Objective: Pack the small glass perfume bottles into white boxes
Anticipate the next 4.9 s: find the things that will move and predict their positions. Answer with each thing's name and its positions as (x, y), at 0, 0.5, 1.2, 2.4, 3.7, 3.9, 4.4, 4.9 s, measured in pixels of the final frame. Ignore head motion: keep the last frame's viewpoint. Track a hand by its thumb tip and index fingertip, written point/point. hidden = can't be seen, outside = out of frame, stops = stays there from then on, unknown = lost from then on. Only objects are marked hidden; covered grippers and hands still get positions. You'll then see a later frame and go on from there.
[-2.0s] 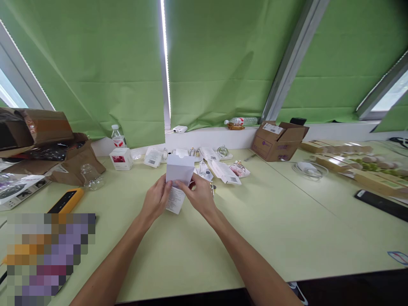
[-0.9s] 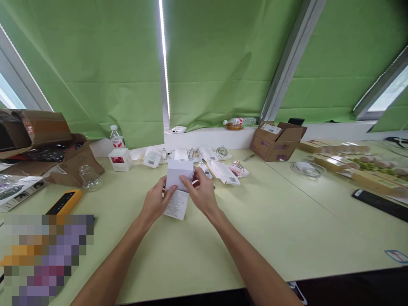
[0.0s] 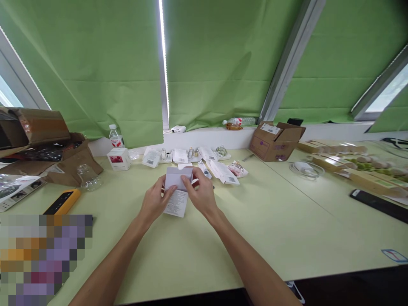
white perfume box: (176, 202) (175, 200) (174, 200) (172, 200) (172, 196) stops
white cardboard box liner: (178, 179) (175, 181) (173, 183) (170, 185) (172, 182) stops
left hand: (174, 186)/(171, 178) (174, 186)/(168, 177) (176, 189)/(166, 178) (171, 191)/(167, 177) (173, 187)/(168, 176) (167, 181)/(166, 179) (166, 181)/(167, 177) (163, 180)/(165, 175)
right hand: (185, 177)/(185, 174) (184, 179)/(181, 175) (182, 183)/(179, 181) (177, 188)/(176, 191) (178, 188)/(176, 185) (180, 185)/(178, 186) (182, 184)/(180, 183) (187, 179)/(183, 176)

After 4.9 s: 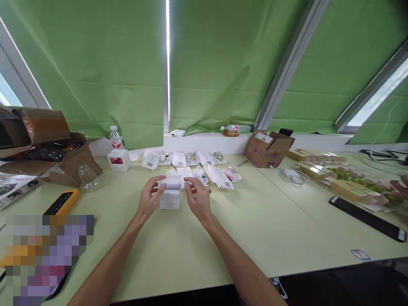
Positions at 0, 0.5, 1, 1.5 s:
left hand: (164, 184)/(166, 179) (165, 186)/(165, 184) (162, 186)/(160, 187) (162, 190)/(167, 185)

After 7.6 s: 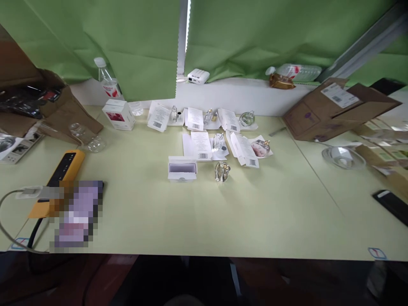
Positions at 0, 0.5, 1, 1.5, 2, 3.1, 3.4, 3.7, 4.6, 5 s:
gold bottle cap: (228, 169) (228, 169) (228, 169) (231, 171) (237, 197) (228, 211) (238, 226) (277, 240) hidden hidden
gold spray pump with tube: hidden hidden hidden (228, 172) (228, 191) (207, 187) (207, 188) (206, 188) (205, 190) (210, 190)

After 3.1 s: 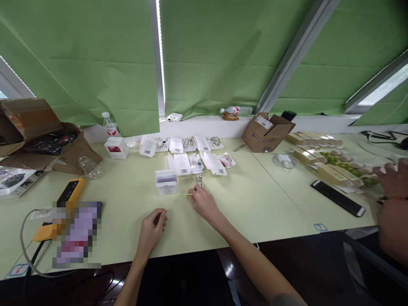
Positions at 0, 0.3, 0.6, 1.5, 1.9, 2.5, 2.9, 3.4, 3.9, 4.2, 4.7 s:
small glass perfume bottle: (199, 180) (199, 180) (199, 180) (199, 180) (199, 180) (199, 180) (199, 183) (195, 188) (193, 189) stops
gold bottle cap: (191, 194) (191, 194) (209, 195) (224, 192) stops
gold spray pump with tube: (188, 195) (188, 194) (187, 195) (187, 197) (191, 196) (206, 195) (207, 194) (207, 194) (205, 188) (199, 181) (196, 181)
left hand: (166, 214)/(168, 216) (166, 215)/(168, 216) (166, 214)/(168, 216) (167, 215)/(168, 217) (166, 217)/(168, 218) (194, 204)/(194, 198) (202, 188)/(197, 181) (195, 194)/(192, 187) (192, 195)/(190, 188) stops
right hand: (195, 196)/(190, 195) (195, 197)/(191, 193) (209, 197)/(205, 192) (187, 198)/(185, 196) (193, 198)/(192, 200) (209, 195)/(207, 196) (209, 196)/(207, 196) (208, 196)/(206, 195) (208, 189)/(206, 188) (201, 182)/(199, 181) (198, 182)/(196, 181)

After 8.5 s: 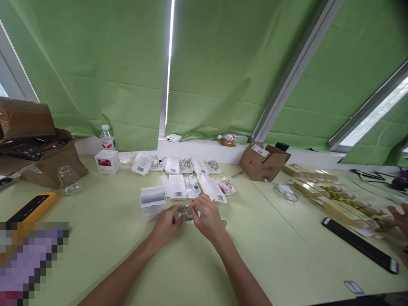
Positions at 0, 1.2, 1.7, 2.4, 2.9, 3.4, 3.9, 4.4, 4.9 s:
right hand: (193, 205)/(191, 212) (191, 206)/(191, 205) (196, 203)/(191, 199) (194, 203)/(191, 201) (194, 205)/(189, 204) (193, 206)/(188, 202) (193, 207)/(190, 204) (193, 207)/(189, 203) (193, 205)/(189, 199)

